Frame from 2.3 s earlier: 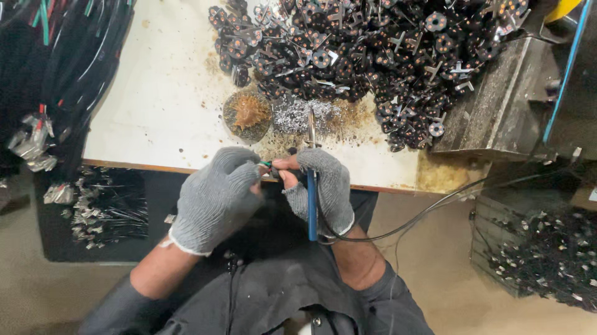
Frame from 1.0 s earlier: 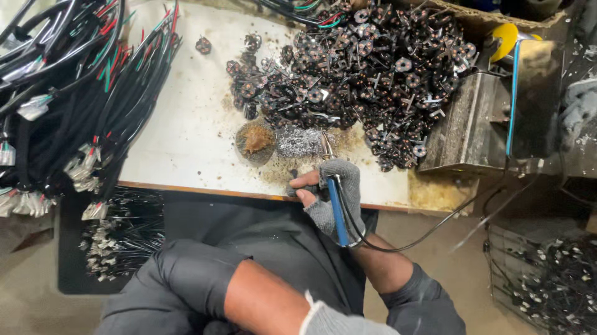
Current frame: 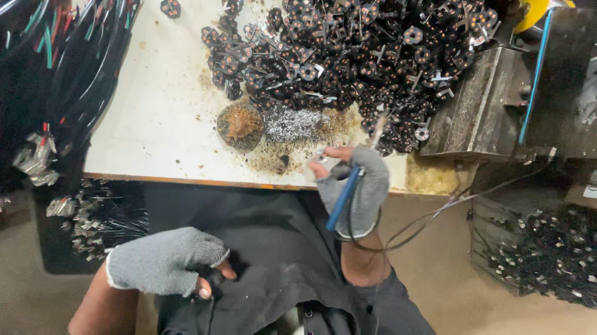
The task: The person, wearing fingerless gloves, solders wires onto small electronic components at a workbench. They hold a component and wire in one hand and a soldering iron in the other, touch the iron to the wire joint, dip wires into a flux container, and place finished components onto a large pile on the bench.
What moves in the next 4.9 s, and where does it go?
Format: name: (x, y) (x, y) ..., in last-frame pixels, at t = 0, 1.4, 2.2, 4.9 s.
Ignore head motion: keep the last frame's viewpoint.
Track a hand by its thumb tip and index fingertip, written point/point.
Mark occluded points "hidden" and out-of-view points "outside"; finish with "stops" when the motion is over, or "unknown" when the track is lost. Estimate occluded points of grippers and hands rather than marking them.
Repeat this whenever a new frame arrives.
blue-handled soldering iron: (354, 177) (325, 180) (320, 187) (319, 186)
small round black switch component: (320, 156) (288, 163) (287, 170) (286, 168)
left hand: (211, 300)/(224, 277) outside outside/(251, 319) outside
right hand: (314, 164)/(341, 150) (297, 166)/(299, 159) (294, 174)/(299, 170) (291, 172)/(298, 166)

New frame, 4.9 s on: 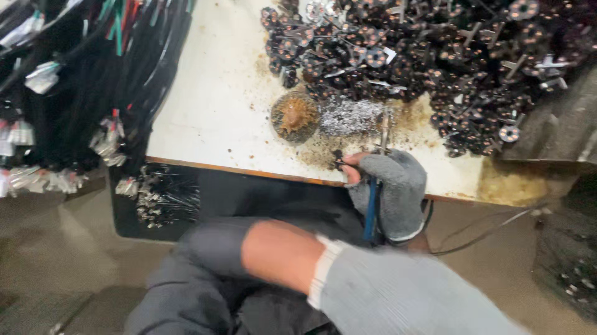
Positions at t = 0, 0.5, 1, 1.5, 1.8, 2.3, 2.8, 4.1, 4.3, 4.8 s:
blue-handled soldering iron: (375, 184) (360, 188) (365, 191) (367, 194) (425, 211) (393, 215) (388, 204) (392, 208) (397, 207) (388, 197)
black cable with red and green leads: hidden hidden hidden (96, 92) (329, 208) (330, 212) (316, 239) (308, 209) stops
left hand: outside (316, 203)/(302, 202) (217, 132)/(210, 137) (164, 133)/(146, 120) (288, 234)/(285, 216) (320, 227)/(312, 216) (314, 257)/(298, 238) (321, 215)/(316, 206) stops
right hand: (344, 167)/(353, 161) (344, 164)/(340, 164) (337, 166)/(345, 167) (338, 173)/(344, 165) (351, 209)/(356, 193) (341, 217)/(347, 208) (341, 227)/(366, 192) (340, 207)/(347, 202) (341, 208)/(352, 205) (334, 200)/(355, 184)

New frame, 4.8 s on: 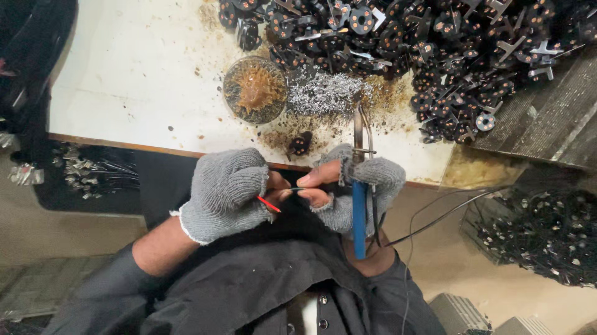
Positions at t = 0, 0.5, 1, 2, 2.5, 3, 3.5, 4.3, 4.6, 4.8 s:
blue-handled soldering iron: (359, 186) (359, 176) (329, 178) (339, 195) (338, 199) (335, 210) (328, 214) (337, 211) (329, 213) (327, 215)
black cable with red and green leads: (269, 195) (187, 111) (203, 114) (266, 176) (265, 176) (268, 175) (271, 179) (270, 173) stops
left hand: (286, 197)/(276, 191) (218, 117)/(204, 125) (232, 115)/(217, 117) (281, 169)/(260, 171) (283, 165)/(259, 172) (282, 170)/(269, 168) (281, 170)/(268, 170) (281, 169)/(269, 163) (279, 174)/(270, 164) (281, 172)/(264, 166)
right hand: (300, 188)/(324, 169) (308, 155)/(349, 158) (306, 170)/(304, 151) (311, 222)/(330, 176) (313, 208)/(322, 177) (312, 208)/(316, 184) (314, 214)/(309, 197) (318, 200)/(319, 189) (311, 207)/(309, 195) (311, 212)/(309, 195)

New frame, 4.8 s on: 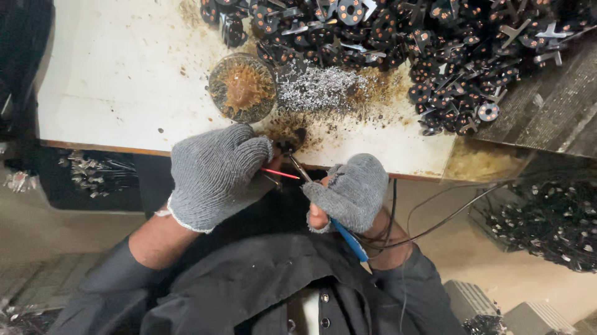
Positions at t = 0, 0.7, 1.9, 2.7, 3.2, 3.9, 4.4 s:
blue-handled soldering iron: (326, 209) (332, 208) (343, 163) (360, 177) (355, 177) (361, 166) (359, 158)
black cable with red and green leads: (265, 168) (267, 170) (277, 166) (263, 173) (288, 167) (284, 171) (277, 164)
small round black switch component: (286, 143) (286, 143) (288, 147) (294, 138) (297, 135) (296, 138) (288, 131)
left hand: (278, 168)/(260, 163) (279, 159)/(266, 156) (275, 175)/(270, 157) (280, 184)/(273, 174) (285, 175)/(281, 168) (284, 183)/(281, 173) (290, 181)/(281, 170)
right hand: (310, 207)/(307, 190) (316, 200)/(318, 191) (298, 154)/(327, 138) (311, 195)/(340, 162) (300, 185)/(349, 162) (307, 178)/(344, 150) (305, 170)/(339, 141)

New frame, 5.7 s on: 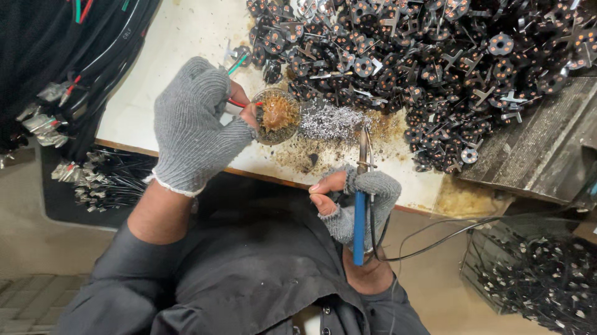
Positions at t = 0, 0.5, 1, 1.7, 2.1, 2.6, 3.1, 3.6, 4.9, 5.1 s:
blue-handled soldering iron: (360, 195) (359, 197) (356, 214) (334, 197) (333, 199) (330, 200) (341, 209) (335, 228) stops
black cable with red and green leads: (230, 100) (218, 104) (271, 209) (286, 178) stops
small round black switch component: (241, 56) (229, 57) (303, 188) (296, 176) stops
left hand: (254, 108)/(236, 111) (255, 114)/(235, 115) (288, 235)/(275, 225) (285, 192)/(275, 185) (284, 194)/(278, 186) (288, 182)/(278, 180) (292, 182)/(276, 180) (293, 182)/(278, 180) (294, 180)/(281, 178) (292, 180)/(282, 177)
right hand: (313, 198)/(361, 179) (312, 194)/(335, 179) (295, 207)/(321, 184) (296, 189)/(311, 176) (299, 186)/(311, 176) (301, 184)/(311, 177) (306, 214)/(323, 189) (318, 220)/(319, 206) (322, 222)/(322, 207) (320, 223)/(318, 210)

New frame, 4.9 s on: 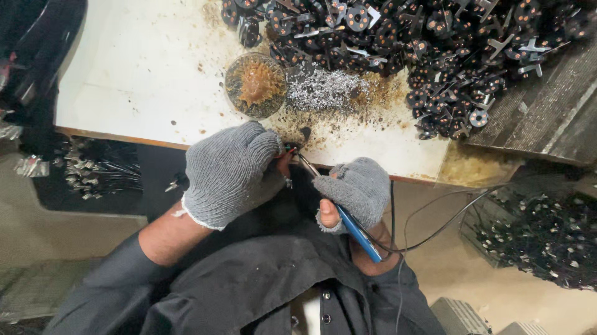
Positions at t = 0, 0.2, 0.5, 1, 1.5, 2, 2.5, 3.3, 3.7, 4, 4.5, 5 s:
blue-handled soldering iron: (337, 205) (335, 207) (330, 206) (332, 206) (357, 177) (337, 168) (357, 167) (357, 173) (335, 162) (332, 163) (330, 166) (333, 159)
left hand: (286, 156)/(271, 155) (284, 156)/(272, 154) (286, 158)/(275, 153) (288, 159)/(270, 159) (287, 156)/(270, 157) (285, 158)/(270, 154) (281, 154)/(270, 155) (283, 155)/(268, 154) (280, 168)/(271, 157) stops
right hand: (319, 198)/(318, 182) (317, 199)/(314, 186) (310, 203)/(310, 189) (315, 200)/(315, 187) (346, 188)/(349, 147) (301, 155)/(305, 146) (308, 157)/(322, 142) (307, 159)/(316, 144) (291, 160)/(304, 137) (289, 162)/(301, 142) (291, 160)/(301, 143) (296, 151)/(308, 143)

